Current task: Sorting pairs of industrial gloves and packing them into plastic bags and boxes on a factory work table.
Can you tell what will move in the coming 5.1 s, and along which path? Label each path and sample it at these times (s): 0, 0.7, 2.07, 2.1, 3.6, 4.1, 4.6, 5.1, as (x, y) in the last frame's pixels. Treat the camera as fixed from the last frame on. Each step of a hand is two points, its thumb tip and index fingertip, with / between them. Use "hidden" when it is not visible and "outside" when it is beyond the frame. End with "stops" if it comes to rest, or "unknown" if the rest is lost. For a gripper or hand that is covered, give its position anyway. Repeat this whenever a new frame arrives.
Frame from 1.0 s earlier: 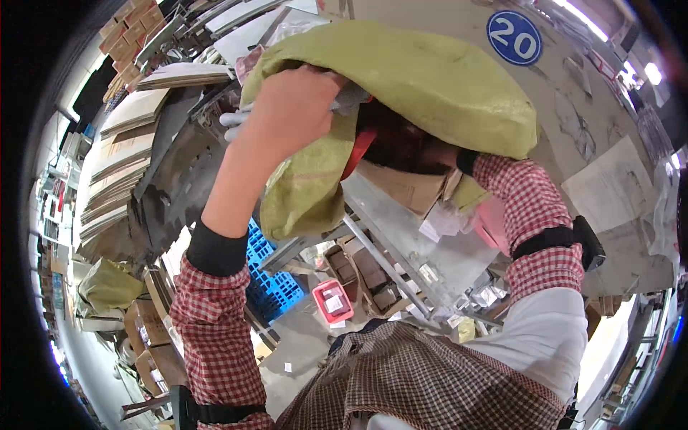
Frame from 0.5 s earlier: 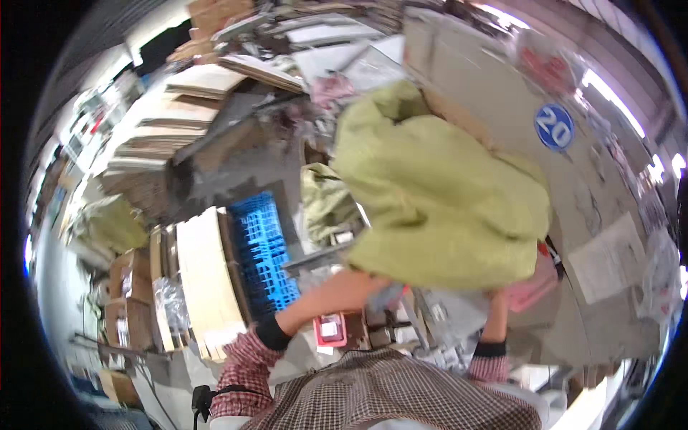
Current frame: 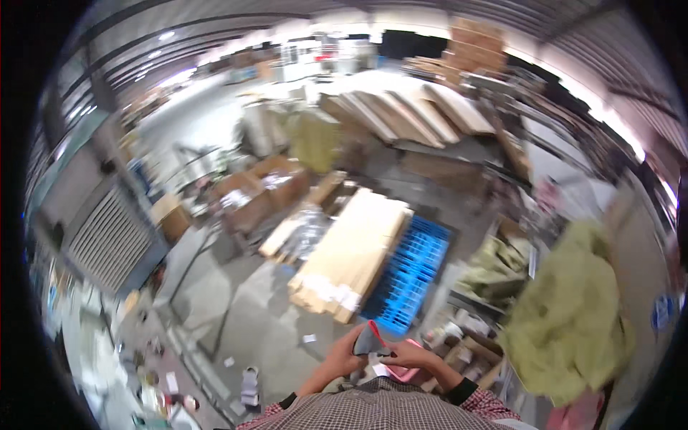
grey glove with red cuff: (369, 341) (178, 353) (111, 264) (111, 264) (76, 294) (72, 317) (64, 325) (63, 341)
grey glove with red cuff: hidden (200, 352) (120, 257) (119, 257) (78, 294) (75, 325) (57, 327) hidden
left hand: (364, 358)/(367, 327) (182, 345)/(171, 345) (114, 261)/(112, 265) (113, 261)/(111, 265) (72, 297)/(74, 298) (69, 323)/(71, 326) (60, 333)/(63, 340) (64, 344)/(63, 345)
right hand: (379, 364)/(379, 356) (203, 347)/(200, 345) (161, 263)/(164, 268) (159, 262)/(161, 268) (74, 282)/(76, 289) (69, 316)/(71, 319) unknown

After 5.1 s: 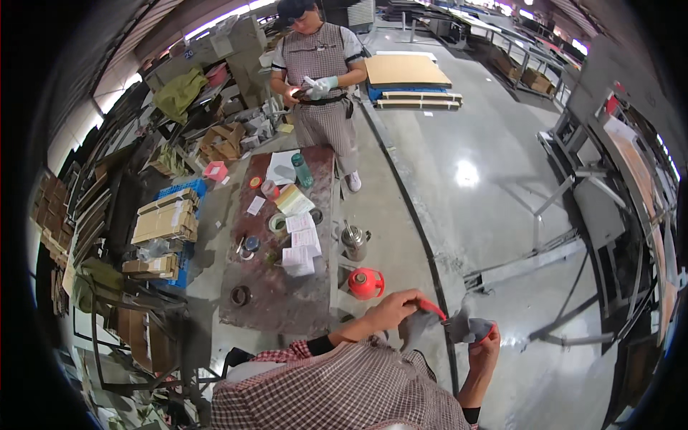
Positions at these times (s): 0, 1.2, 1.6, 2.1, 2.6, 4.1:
grey glove with red cuff: (417, 322) (413, 220) (410, 203) (377, 168) (349, 146) (364, 298)
grey glove with red cuff: (469, 328) hidden (416, 188) hidden hidden hidden
left hand: (415, 310)/(420, 308) (416, 216)/(408, 211) (412, 207)/(406, 205) (381, 170)/(377, 168) (347, 145)/(343, 146) (364, 299)/(364, 306)
right hand: (479, 332)/(483, 323) (423, 216)/(421, 210) (423, 206)/(416, 204) (396, 177)/(390, 179) (405, 155)/(402, 163) (411, 273)/(409, 276)

